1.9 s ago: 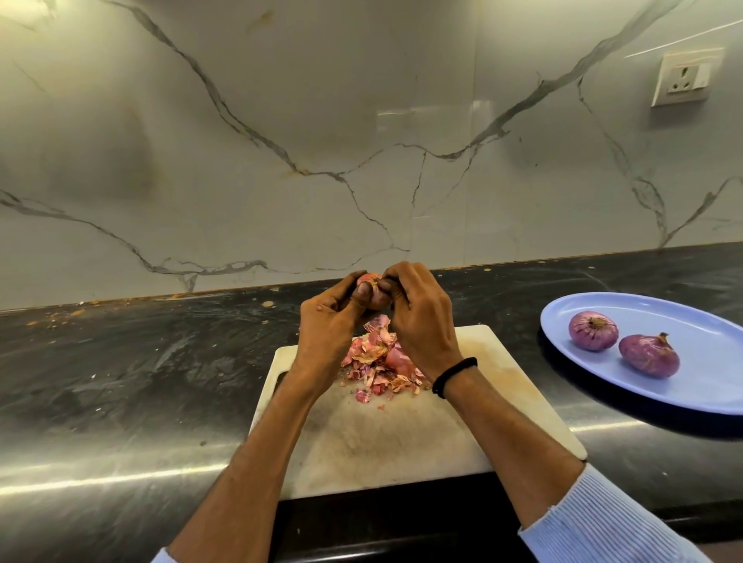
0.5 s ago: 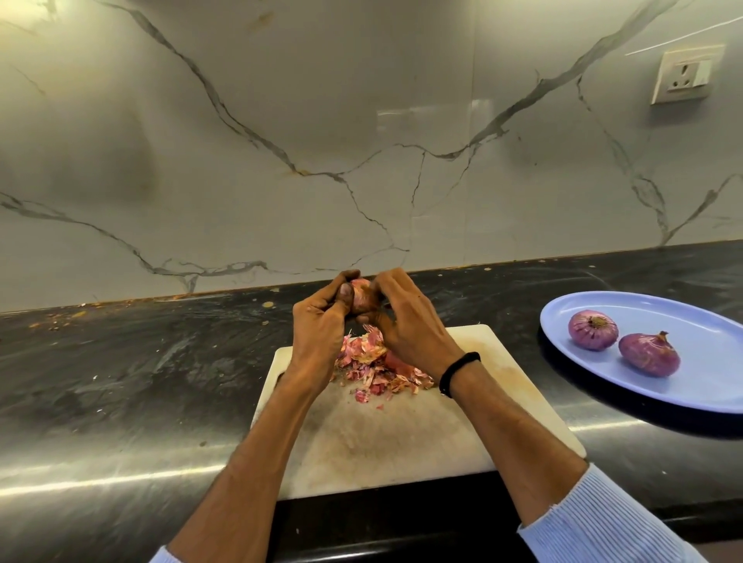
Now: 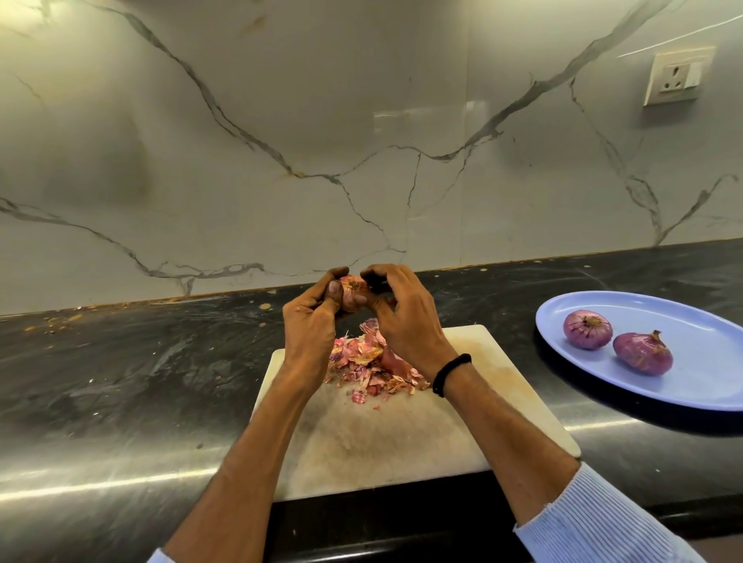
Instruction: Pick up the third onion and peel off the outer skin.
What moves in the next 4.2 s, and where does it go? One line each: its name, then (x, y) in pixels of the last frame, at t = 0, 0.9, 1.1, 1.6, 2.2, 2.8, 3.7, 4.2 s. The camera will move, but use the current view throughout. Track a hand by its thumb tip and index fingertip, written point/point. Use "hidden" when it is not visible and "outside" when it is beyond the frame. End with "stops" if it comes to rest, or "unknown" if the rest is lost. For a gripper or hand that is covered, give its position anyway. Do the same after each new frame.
small red onion: (353, 293) (343, 286) (333, 283) (349, 292) (352, 292) (350, 299) (348, 291) (366, 287)
left hand: (334, 286)/(344, 273) (327, 281)/(330, 267) (317, 277)/(321, 266) (328, 280)/(343, 278) (335, 282)/(350, 279) (338, 291)/(350, 282) (329, 290)/(336, 273) (357, 287)/(359, 270)
right hand: (366, 293)/(367, 272) (369, 302)/(365, 297) (374, 298)/(370, 299) (362, 305)/(360, 278) (369, 298)/(364, 277) (365, 306)/(365, 286) (371, 290)/(369, 275) (394, 285)/(387, 279)

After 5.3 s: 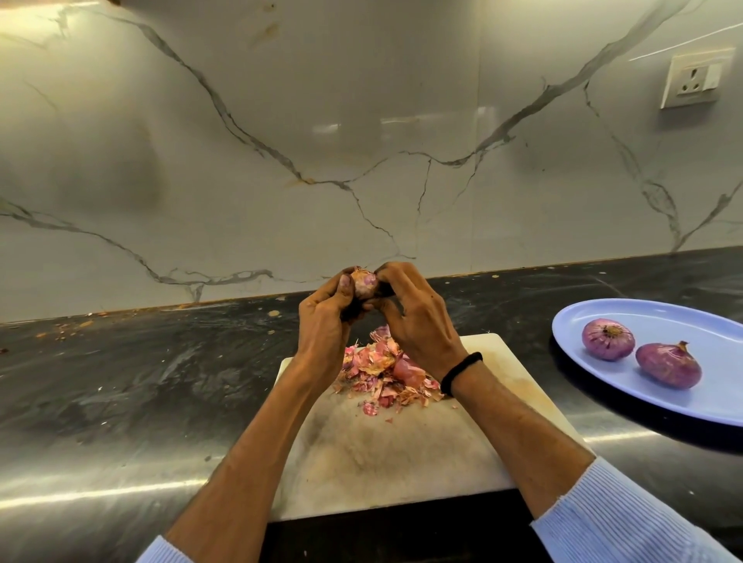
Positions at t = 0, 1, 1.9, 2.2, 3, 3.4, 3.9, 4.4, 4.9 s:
left hand: (347, 279)/(360, 274) (352, 283)/(361, 277) (341, 274)/(369, 292) (350, 281)/(369, 283) (347, 285)/(357, 279) (334, 277)/(347, 279) (330, 284)/(354, 284) (349, 279)/(363, 282) (352, 285)/(365, 282)
right hand: (377, 294)/(377, 280) (381, 293)/(376, 282) (378, 300)/(376, 276) (371, 299)/(376, 276) (380, 296)/(377, 289) (395, 299)/(390, 292) (359, 300)/(372, 261) (374, 293)/(372, 275) (389, 288)/(381, 283)

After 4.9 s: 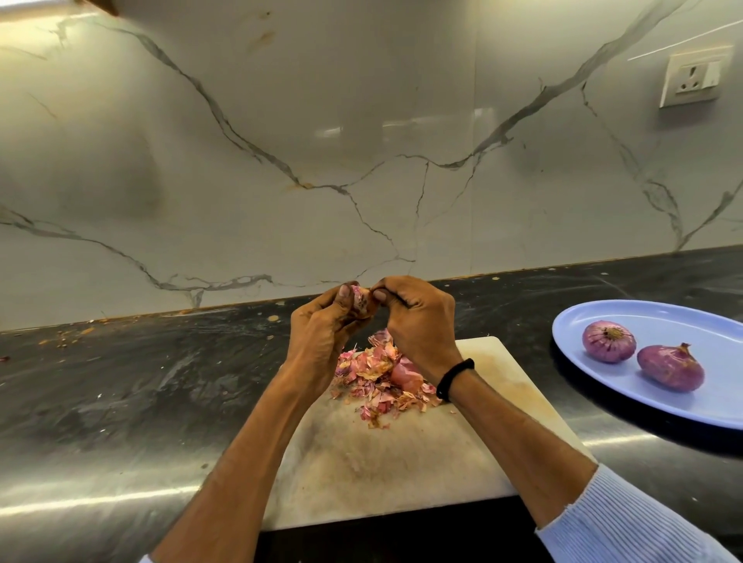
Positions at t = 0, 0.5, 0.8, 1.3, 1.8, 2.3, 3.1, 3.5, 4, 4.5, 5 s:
small red onion: (361, 302) (369, 303) (370, 304) (349, 294) (365, 304) (359, 299) (366, 303) (359, 297) (365, 302) (348, 293) (355, 298)
left hand: (347, 290)/(361, 287) (350, 290)/(363, 286) (345, 298)/(365, 286) (326, 292)/(341, 278) (346, 295)/(363, 286) (335, 294)/(353, 280) (351, 293)/(362, 282) (337, 294)/(352, 275) (345, 301)/(361, 281) (330, 287)/(339, 277) (340, 292)/(342, 278)
right hand: (385, 292)/(377, 288) (398, 285)/(392, 277) (413, 275)/(405, 272) (392, 284)/(397, 280) (384, 287)/(380, 286) (412, 284)/(408, 272) (388, 289)/(382, 288) (375, 288)/(375, 272) (388, 291)/(382, 287) (361, 313)/(366, 273) (361, 311)/(362, 282)

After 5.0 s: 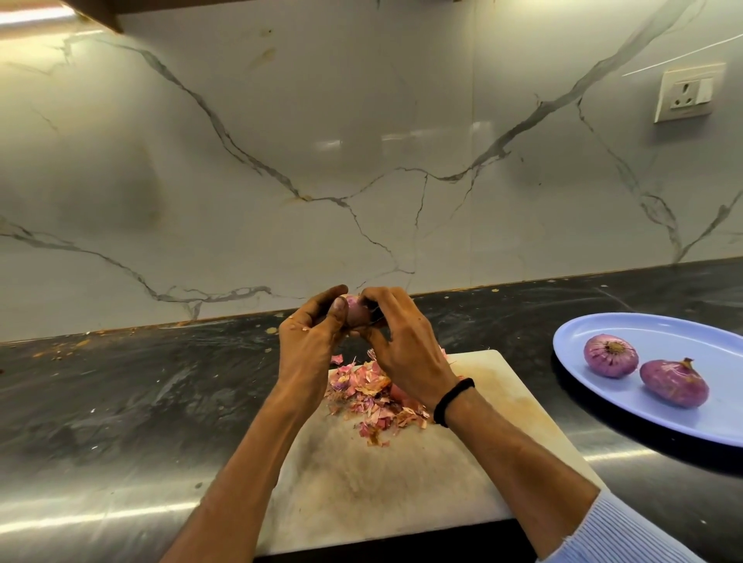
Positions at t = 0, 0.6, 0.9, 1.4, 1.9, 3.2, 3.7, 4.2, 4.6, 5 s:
left hand: (339, 306)/(341, 291) (340, 305)/(342, 293) (340, 305)/(342, 293) (341, 303)/(339, 292) (344, 306)/(346, 298) (346, 306)/(354, 298) (340, 306)/(357, 300) (332, 295)/(344, 296) (337, 298)/(352, 299) (340, 306)/(347, 295)
right hand: (361, 325)/(361, 295) (368, 320)/(366, 299) (368, 318)/(366, 303) (377, 308)/(369, 292) (386, 311)/(372, 301) (372, 312)/(365, 303) (398, 310)/(379, 296) (388, 309)/(384, 287) (372, 325)/(366, 296) (370, 322)/(367, 295)

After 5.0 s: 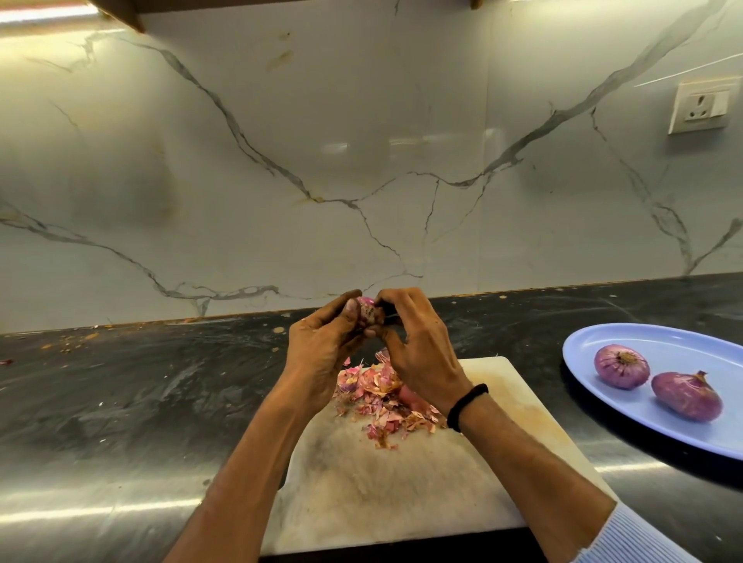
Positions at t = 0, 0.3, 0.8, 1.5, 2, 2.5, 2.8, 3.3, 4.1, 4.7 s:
left hand: (352, 307)/(358, 297) (358, 309)/(359, 297) (361, 310)/(357, 296) (350, 304)/(354, 297) (347, 301)/(360, 301) (346, 300)/(361, 306) (345, 299)/(359, 306) (343, 298)/(360, 307) (362, 308)/(372, 309) (354, 312)/(375, 312)
right hand: (381, 324)/(378, 298) (385, 322)/(382, 297) (387, 322)/(382, 301) (383, 319)/(380, 314) (367, 332)/(372, 295) (373, 325)/(375, 310) (376, 326)/(378, 297) (378, 322)/(378, 317) (393, 315)/(381, 305) (416, 298)/(404, 296)

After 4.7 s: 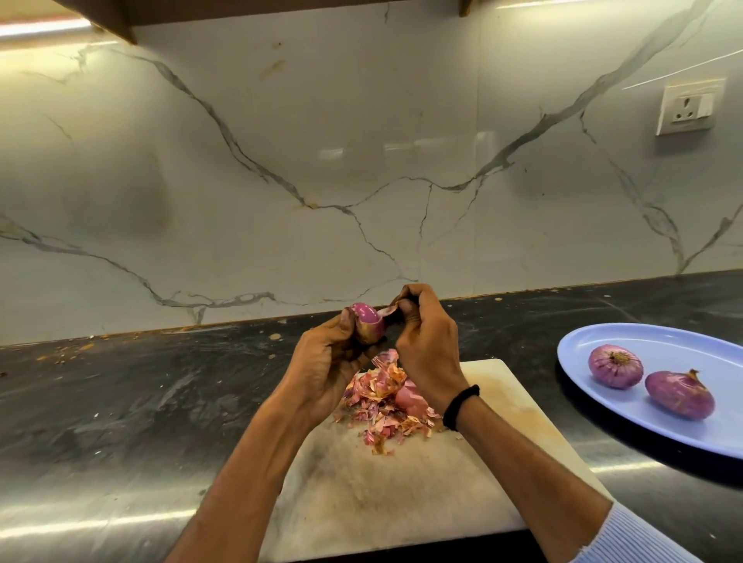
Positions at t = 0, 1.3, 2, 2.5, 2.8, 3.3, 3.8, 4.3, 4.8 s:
small red onion: (367, 322) (358, 308) (360, 310) (355, 311) (357, 314) (353, 311) (359, 314) (361, 322) (350, 312)
left hand: (349, 318)/(370, 317) (341, 308)/(352, 305) (350, 310)/(361, 312) (339, 306)/(355, 309) (345, 310)/(361, 316) (337, 307)/(355, 317) (362, 317)/(358, 305) (354, 323)/(355, 305) (349, 313)/(346, 301)
right hand: (410, 303)/(398, 301) (367, 328)/(373, 296) (380, 323)/(374, 313) (371, 326)/(368, 299) (374, 324)/(368, 304) (375, 325)/(371, 316) (377, 314)/(377, 311) (388, 321)/(373, 323) (367, 317)/(374, 300)

